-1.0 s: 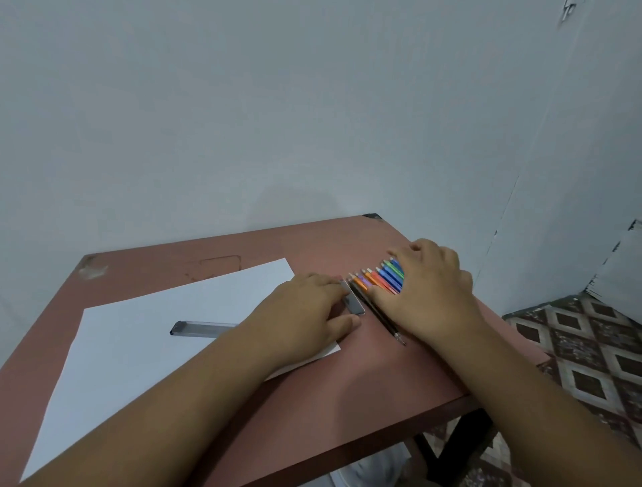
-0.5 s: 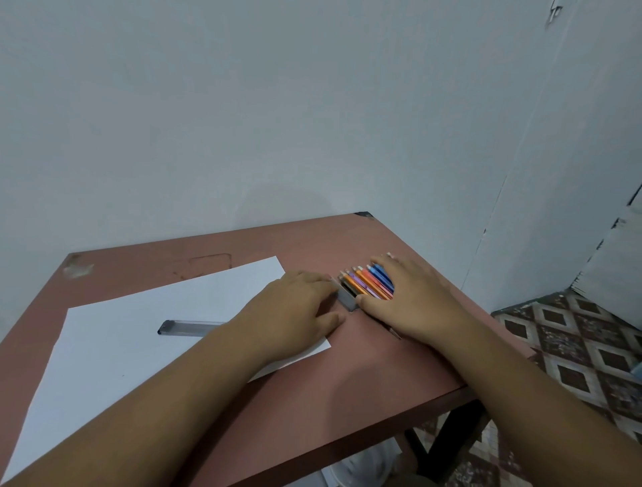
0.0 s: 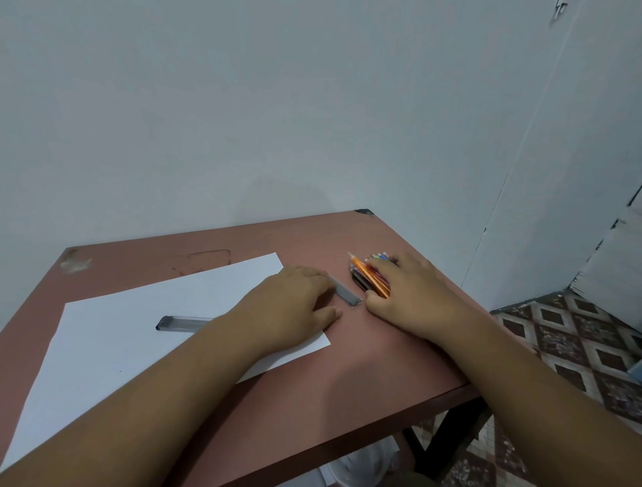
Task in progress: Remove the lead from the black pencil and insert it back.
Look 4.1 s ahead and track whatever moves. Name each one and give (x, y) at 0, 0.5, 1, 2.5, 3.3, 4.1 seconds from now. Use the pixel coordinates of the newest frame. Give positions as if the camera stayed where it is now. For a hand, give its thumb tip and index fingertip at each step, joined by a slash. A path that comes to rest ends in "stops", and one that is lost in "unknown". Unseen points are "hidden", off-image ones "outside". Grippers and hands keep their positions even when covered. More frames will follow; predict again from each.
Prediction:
bunch of colored mechanical pencils: (374, 278) (367, 272) (361, 270) (360, 269) (279, 270) (204, 297)
gray lead case with black cap: (188, 324) (188, 324) (188, 324) (188, 324) hidden (138, 343)
left hand: (340, 305)/(332, 287) (340, 305)/(333, 287) (340, 304)/(331, 291) (330, 299)/(327, 273) (237, 316)/(230, 298) (159, 341)/(175, 323)
right hand: (365, 288)/(368, 254) (365, 283)/(359, 247) (365, 280)/(349, 248) (374, 282)/(345, 242) (294, 286)/(263, 242) (200, 308)/(202, 271)

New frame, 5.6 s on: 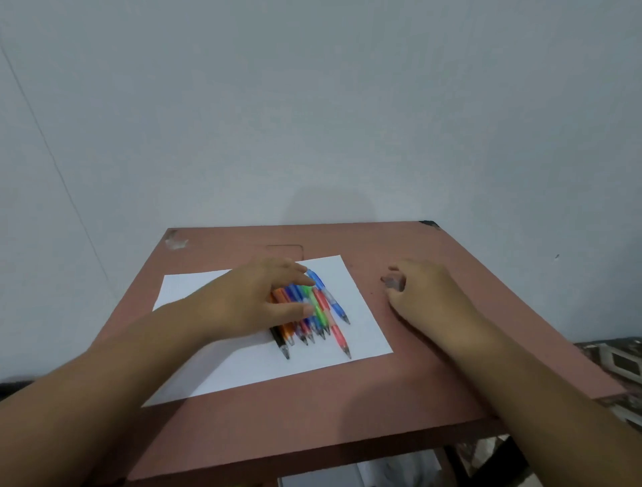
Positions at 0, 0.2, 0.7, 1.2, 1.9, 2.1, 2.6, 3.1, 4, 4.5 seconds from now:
bunch of colored mechanical pencils: (307, 309) (311, 310) (295, 309) (295, 309) (267, 308) (263, 309) (264, 310) (280, 254) stops
gray lead case with black cap: hidden hidden hidden (250, 311) hidden hidden hidden (239, 249) stops
gray lead case with red cap: (394, 283) (388, 284) (334, 282) (328, 283) (305, 292) (302, 292) (309, 270) (315, 249) stops
white sheet of paper: (263, 321) (263, 321) (263, 321) (263, 321) (263, 321) (263, 321) (263, 321) (263, 317) (283, 257) (282, 255)
left hand: (312, 306)/(316, 277) (314, 310)/(316, 282) (274, 316)/(277, 274) (251, 317)/(253, 291) (254, 316)/(258, 287) (249, 315)/(252, 288) (258, 325)/(267, 299) (198, 356)/(185, 294) (236, 275)/(221, 248) (235, 271)/(222, 245)
right hand: (390, 285)/(388, 268) (389, 283)/(381, 280) (325, 280)/(327, 286) (321, 313)/(317, 280) (272, 317)/(289, 283) (271, 316)/(285, 283) (277, 315)/(269, 289) (339, 323)/(331, 287) (339, 265)/(339, 245) (336, 262)/(338, 243)

